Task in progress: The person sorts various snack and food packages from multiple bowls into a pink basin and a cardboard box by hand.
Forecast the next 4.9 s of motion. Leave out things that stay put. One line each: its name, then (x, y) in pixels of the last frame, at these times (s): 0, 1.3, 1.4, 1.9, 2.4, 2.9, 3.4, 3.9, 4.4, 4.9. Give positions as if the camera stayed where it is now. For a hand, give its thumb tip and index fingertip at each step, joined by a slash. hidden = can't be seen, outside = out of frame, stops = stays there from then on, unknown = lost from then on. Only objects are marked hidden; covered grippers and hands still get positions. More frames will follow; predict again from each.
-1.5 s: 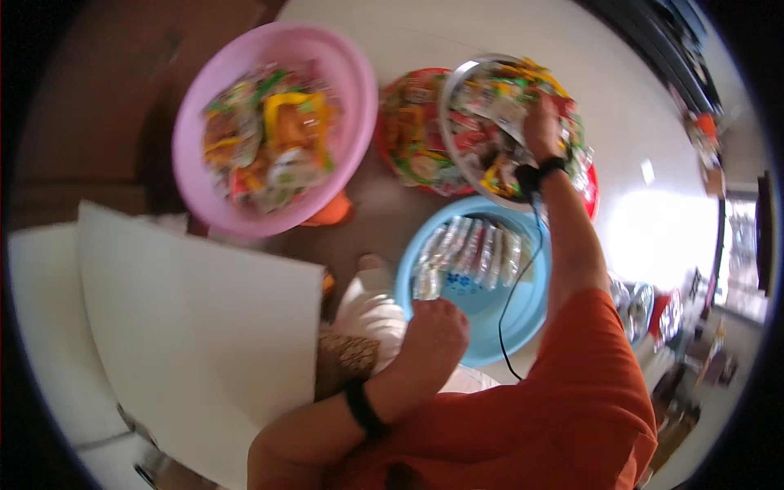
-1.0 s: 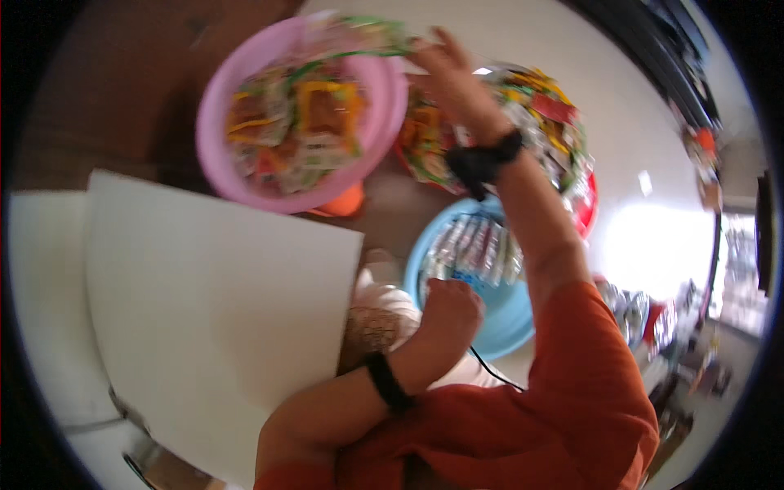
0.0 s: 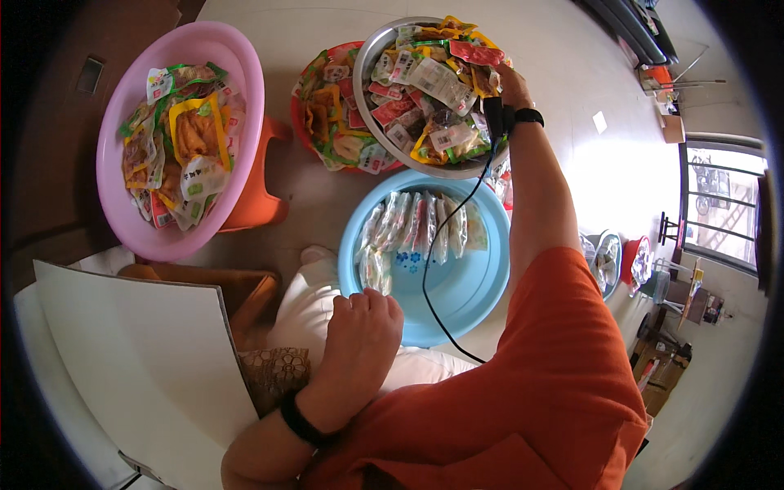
clear snack packet with pink top: (441, 83) (237, 97) (216, 119) (182, 193) stops
red and white snack packet: (475, 53) (475, 53) (475, 53) (475, 53) (478, 48) (305, 44) (181, 112) stops
clear barcode packet of dark meat: hidden hidden hidden hidden hidden hidden (445, 120) (456, 127) (198, 117) (215, 161)
green packet of pale snacks: hidden hidden hidden hidden hidden hidden hidden hidden (382, 130) (404, 108)
left hand: (375, 320)/(382, 300) (389, 314)/(388, 303) (390, 314)/(390, 303) (373, 323)/(377, 307) (382, 327)/(385, 310) (373, 325)/(380, 303) (383, 323)/(385, 308) (391, 308)/(391, 295) (381, 319)/(379, 316) (386, 323)/(387, 310)
right hand: (491, 68)/(494, 62) (270, 84)/(267, 61) (258, 95)/(261, 57) (468, 84)/(471, 71) (472, 79)/(476, 64) (329, 77)/(337, 28) (436, 122)/(452, 100) (449, 136)/(446, 135) (237, 122)/(243, 89) (401, 119)/(405, 106)

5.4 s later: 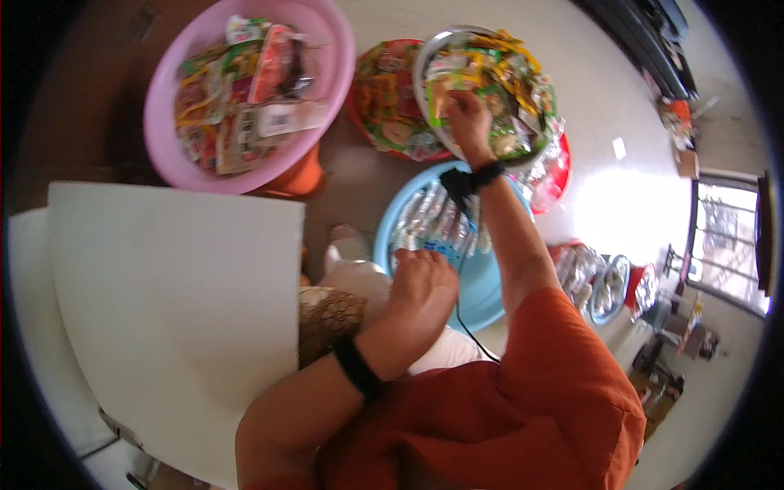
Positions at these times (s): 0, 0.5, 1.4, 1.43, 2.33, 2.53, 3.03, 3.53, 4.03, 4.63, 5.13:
green packet of pale snacks: (451, 98) (284, 84) (244, 111) (244, 111) (244, 111) (244, 111) (244, 111) (244, 111) (244, 111) hidden hidden
green-edged clear packet of pale snacks: (509, 143) (509, 143) (457, 98) (443, 94) (285, 78) stops
yellow-edged snack packet: hidden hidden hidden hidden (478, 135) (460, 87) (252, 69) stops
green snack packet with white label: hidden hidden hidden hidden hidden hidden (498, 116) (488, 112) (422, 96) (282, 34) (282, 34)
red snack packet: hidden hidden hidden hidden hidden hidden hidden hidden hidden (497, 129) (480, 130)
right hand: (453, 102)/(448, 93) (358, 106)/(363, 81) (479, 90)/(481, 93) (465, 78)/(464, 84) (479, 137)/(477, 137) (473, 108)/(469, 101) (397, 57)/(398, 48) (487, 130)/(490, 112) (439, 81)/(427, 63) (452, 106)/(463, 88) (489, 133)/(489, 119)

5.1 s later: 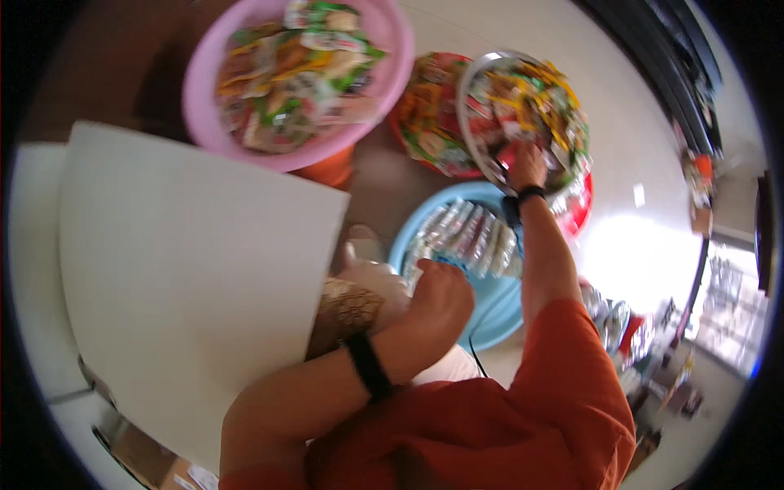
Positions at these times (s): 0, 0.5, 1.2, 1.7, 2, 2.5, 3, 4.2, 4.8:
red snack packet: (510, 156) (482, 74) (289, 40) stops
clear packet of dark meat: hidden hidden (506, 155) (517, 156) (512, 153) (527, 161) (414, 89) (262, 111) (262, 111)
clear packet of dark meat: hidden hidden hidden hidden hidden hidden hidden (508, 125) (233, 100)
left hand: (448, 301)/(448, 290) (452, 300)/(451, 281) (439, 292)/(440, 288) (442, 292)/(441, 288) (446, 292)/(444, 285) (453, 285)/(453, 271) (446, 289)/(447, 284) (444, 295)/(445, 281) (438, 296)/(442, 292)
right hand: (518, 159)/(520, 146) (493, 66)/(510, 53) (510, 162)/(531, 159) (513, 166)/(540, 170) (513, 163)/(531, 166) (540, 176)/(535, 166) (442, 120)/(447, 75) (507, 154)/(512, 141) (400, 96)/(414, 74)

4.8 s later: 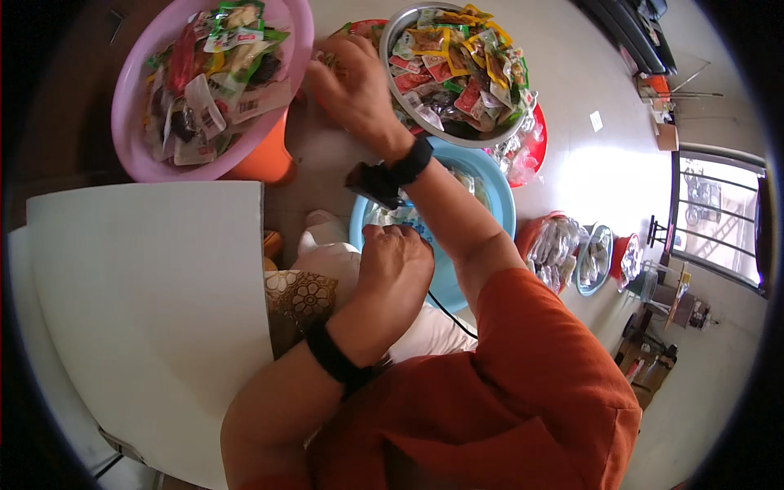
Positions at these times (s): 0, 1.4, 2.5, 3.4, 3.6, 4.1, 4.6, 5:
clear packet of dark meat: hidden (429, 80) (176, 69) (176, 69) hidden hidden hidden hidden
clear packet of dark meat: hidden hidden (418, 104) (267, 28) (191, 49) (177, 53) stops
clear packet of dark meat: hidden hidden hidden hidden hidden hidden (485, 108) (465, 96)
left hand: (401, 263)/(404, 258) (412, 260)/(408, 243) (404, 269)/(404, 256) (417, 258)/(416, 244) (418, 250)/(415, 240) (407, 262)/(408, 253) (397, 272)/(401, 249) (406, 259)/(405, 257)
right hand: (310, 72)/(320, 46) (435, 91)/(429, 71) (416, 105)/(418, 107) (267, 33)/(254, 32) (186, 56)/(184, 49) (465, 90)/(464, 87) (476, 110)/(482, 98) (478, 96)/(468, 92)

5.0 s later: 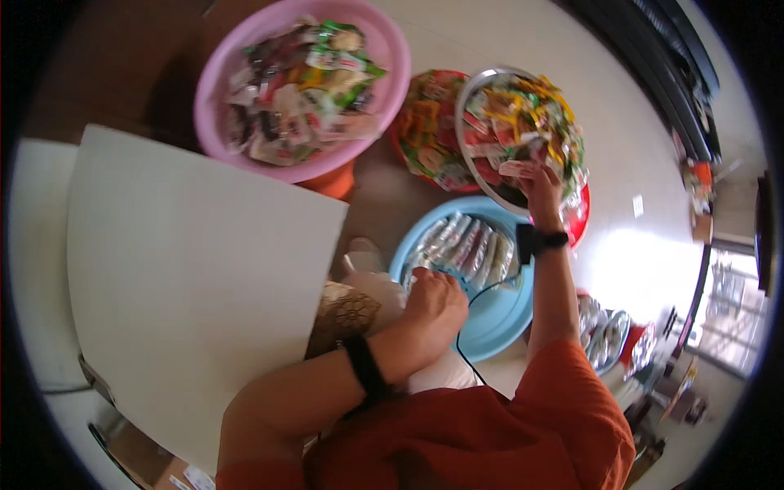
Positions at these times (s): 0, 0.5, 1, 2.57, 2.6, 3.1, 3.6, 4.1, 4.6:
clear packet of dark meat: (524, 163) (340, 27) (259, 66) (259, 66) (259, 66) (259, 66) (259, 66) (259, 66) hidden
red and white snack packet: (485, 148) hidden hidden (477, 101) (466, 86) (330, 48) stops
red and white snack packet: hidden hidden hidden hidden hidden (485, 149) (470, 147) (480, 153) (332, 50)
right hand: (536, 165)/(528, 159) (377, 34)/(362, 23) (394, 131)/(381, 124) (491, 128)/(488, 123) (480, 117)/(476, 111) (371, 78)/(383, 55) (467, 156)/(468, 147) (497, 161)/(490, 157) (375, 78)/(355, 65)

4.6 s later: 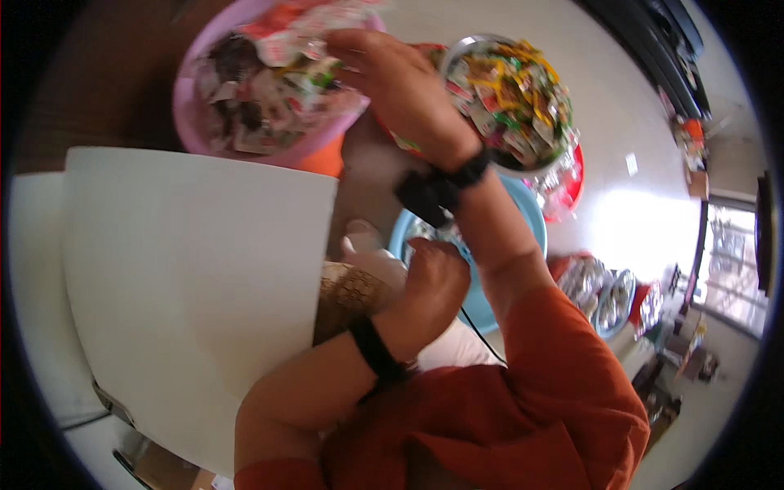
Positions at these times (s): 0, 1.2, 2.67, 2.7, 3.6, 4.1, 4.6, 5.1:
red and white snack packet: (309, 27) (241, 55) stops
flat red snack packet: hidden (467, 133) (357, 39) stops
silver foil snack packet: hidden hidden (481, 123) (485, 121) (520, 140) (321, 50) (339, 48) (339, 48)
right hand: (355, 50)/(333, 41) (476, 132)/(480, 140) (473, 110)/(472, 104) (482, 115)/(484, 110) (538, 157)/(530, 148) (354, 88)/(344, 70) (493, 143)/(496, 140) (488, 140)/(498, 133)

